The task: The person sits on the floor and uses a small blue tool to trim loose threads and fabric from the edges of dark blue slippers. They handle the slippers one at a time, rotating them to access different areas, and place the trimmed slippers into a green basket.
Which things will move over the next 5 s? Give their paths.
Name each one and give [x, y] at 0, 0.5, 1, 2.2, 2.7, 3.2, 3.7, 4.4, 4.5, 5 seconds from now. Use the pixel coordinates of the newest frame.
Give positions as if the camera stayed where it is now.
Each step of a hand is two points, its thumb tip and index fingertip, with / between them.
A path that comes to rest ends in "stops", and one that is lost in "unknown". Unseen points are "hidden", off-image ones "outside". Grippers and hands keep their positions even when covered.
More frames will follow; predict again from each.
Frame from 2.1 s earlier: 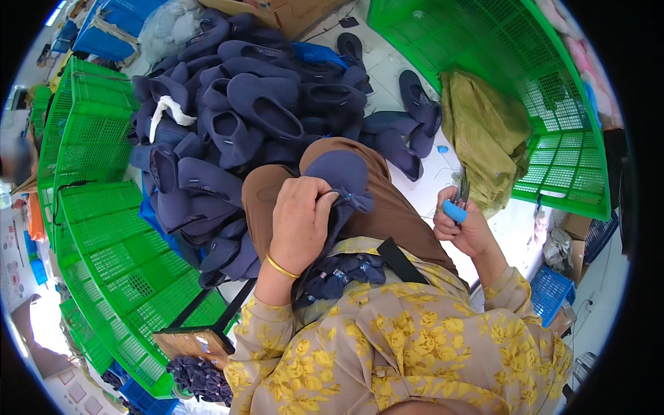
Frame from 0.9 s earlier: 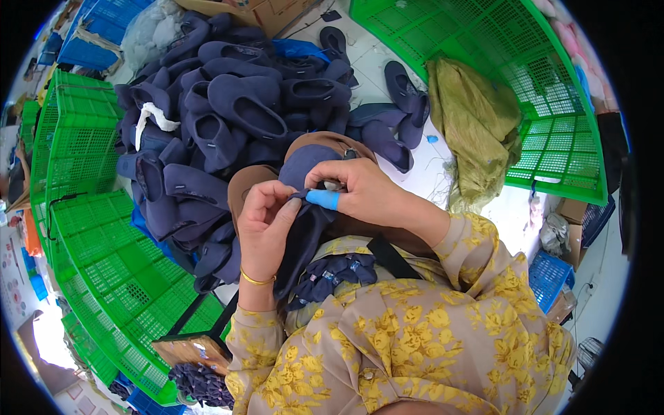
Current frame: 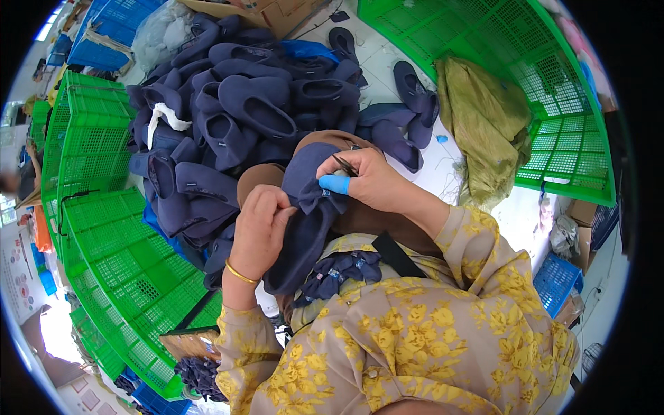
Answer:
navy slipper with bow: [305, 216] [304, 214] [301, 214] [297, 217] [297, 211] [298, 212] [307, 211] [311, 209] [309, 210] [319, 205]
black thread snips: [345, 166] [337, 157] [336, 152] [330, 171] [427, 185] [438, 185] [516, 185] [353, 138] [352, 135] [387, 157]
left hand: [290, 213]/[286, 208] [278, 200]/[275, 198] [286, 192]/[286, 189] [204, 190]/[191, 176] [215, 163]/[216, 158] [280, 173]/[276, 186] [290, 174]/[288, 188] [284, 163]/[287, 185] [282, 163]/[284, 185] [296, 170]/[292, 183]
right hand: [322, 181]/[318, 181] [319, 173]/[317, 174] [319, 168]/[319, 171] [316, 181]/[317, 178] [409, 194]/[407, 193] [425, 195]/[422, 193] [512, 184]/[513, 185] [315, 157]/[342, 167] [316, 154]/[346, 161] [353, 162]/[372, 175]

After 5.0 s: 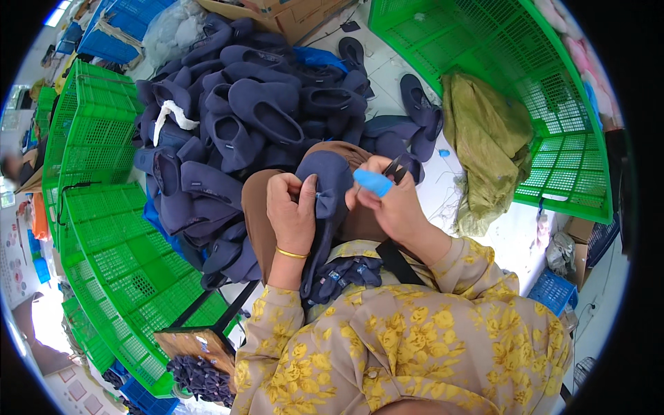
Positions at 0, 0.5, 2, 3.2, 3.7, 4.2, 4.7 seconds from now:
black thread snips: [393, 170] [380, 183] [359, 184] [352, 179] [336, 184] [347, 112] [326, 194]
left hand: [303, 177]/[299, 189] [320, 193]/[311, 187] [308, 192]/[312, 190] [310, 201]/[316, 198] [314, 195]/[319, 195] stops
right hand: [360, 173]/[379, 186] [378, 191]/[370, 180] [334, 206]/[328, 200] [324, 198]/[324, 183] [330, 195]/[331, 184] [318, 134]/[316, 131] [325, 195]/[326, 188]

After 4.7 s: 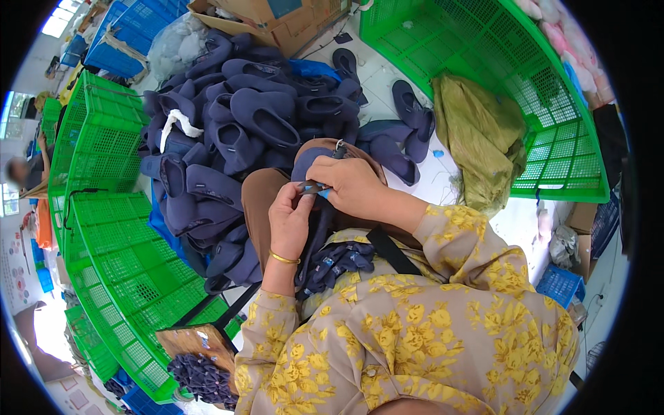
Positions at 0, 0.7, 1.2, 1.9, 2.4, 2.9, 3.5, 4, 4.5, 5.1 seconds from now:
navy slipper with bow: [319, 213] [323, 210] [333, 202] [326, 211] [323, 212] [326, 209] [330, 205] [331, 205] [332, 198] [328, 199]
black thread snips: [319, 185] hidden hidden hidden [338, 194] [464, 151] [505, 154] [397, 174] [378, 205] [348, 204]
left hand: [310, 192]/[313, 187] [314, 189]/[316, 196] [328, 184]/[317, 185] [317, 201]/[322, 199] [319, 203]/[324, 202] [297, 205]/[309, 203] [326, 193]/[303, 202] [321, 199]/[316, 200] [339, 214]/[337, 212] [328, 209]/[330, 208]

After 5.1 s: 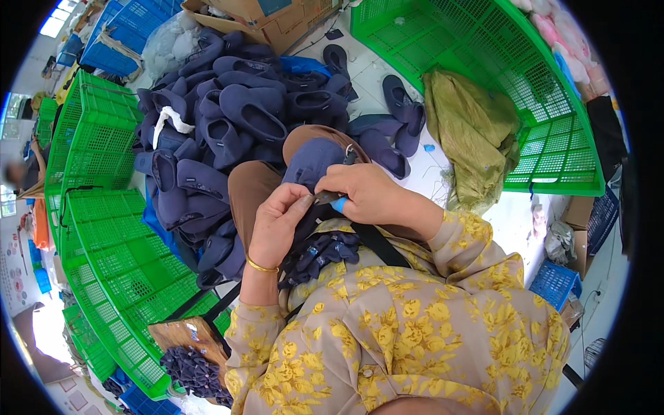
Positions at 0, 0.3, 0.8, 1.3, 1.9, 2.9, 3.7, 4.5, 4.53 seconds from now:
navy slipper with bow: [310, 189] [313, 196] [316, 185] [320, 183] [310, 196] [228, 208] hidden hidden hidden
black thread snips: [330, 194] [338, 168] [506, 130] [549, 132] [332, 181] [387, 158] [395, 159] [349, 233] [343, 233]
plain navy slipper: [203, 179] [203, 179] [203, 179] [203, 179] [203, 179] [203, 179] [210, 185] [288, 194] [287, 194]
left hand: [310, 199]/[312, 198] [307, 192]/[310, 194] [311, 191]/[308, 189] [315, 183]/[316, 180] [299, 183]/[301, 186] [195, 240]/[196, 234] [237, 201]/[224, 192] [295, 202]/[293, 196] [294, 202]/[292, 195]
right hand: [337, 199]/[325, 191] [325, 169]/[320, 162] [505, 116]/[504, 113] [554, 119]/[552, 116] [340, 189]/[342, 174] [384, 150]/[385, 157] [387, 159]/[391, 157] [351, 243]/[334, 234] [348, 240]/[329, 232]

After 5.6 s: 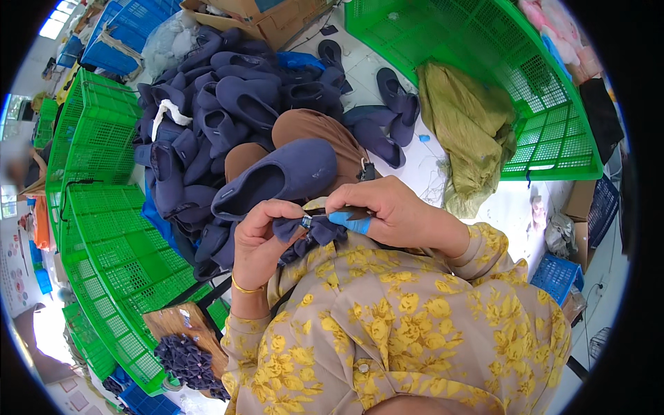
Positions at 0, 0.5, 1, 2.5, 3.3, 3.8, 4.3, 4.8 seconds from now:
black thread snips: [355, 212] [353, 221] [353, 223] [352, 216] [348, 208] [357, 237] [358, 250] [364, 261]
navy fabric bow: [308, 225] [305, 226] [309, 228] [323, 234] [322, 230] [322, 248] [324, 254] [324, 267]
left hand: [301, 229]/[295, 213] [301, 232]/[294, 216] [303, 232]/[298, 218] [319, 235]/[318, 222] [321, 235]/[317, 221] [318, 248]/[315, 238] [320, 254]/[320, 247] [319, 266]/[319, 262]
right hand: [346, 219]/[331, 210] [361, 224]/[327, 215] [365, 224]/[327, 215] [345, 236]/[332, 225] [343, 225]/[323, 205] [361, 240]/[334, 230] [364, 247]/[346, 242] [374, 259]/[340, 255]

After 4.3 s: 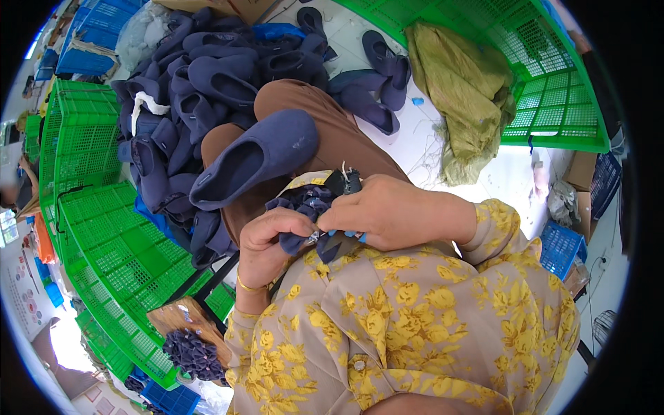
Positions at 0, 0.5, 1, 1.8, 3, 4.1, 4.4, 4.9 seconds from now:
black thread snips: [349, 234] [355, 248] [358, 250] [360, 243] [341, 219] [307, 199] [369, 145] [608, 136]
navy fabric bow: [312, 241] [313, 256] [313, 256] [316, 253] [326, 240] [291, 223] [277, 207] [287, 199]
left hand: [309, 239]/[307, 233] [308, 253]/[307, 249] [308, 255]/[308, 251] [315, 254]/[313, 242] [324, 242]/[323, 229] [298, 212]/[297, 201] [281, 203]/[278, 203] [246, 191]/[245, 193]
right hand: [356, 230]/[335, 227] [367, 243]/[327, 243] [367, 246]/[329, 246] [371, 239]/[326, 240] [331, 231]/[323, 223] [296, 217]/[288, 209] [348, 144]/[339, 141] [605, 111]/[603, 110]

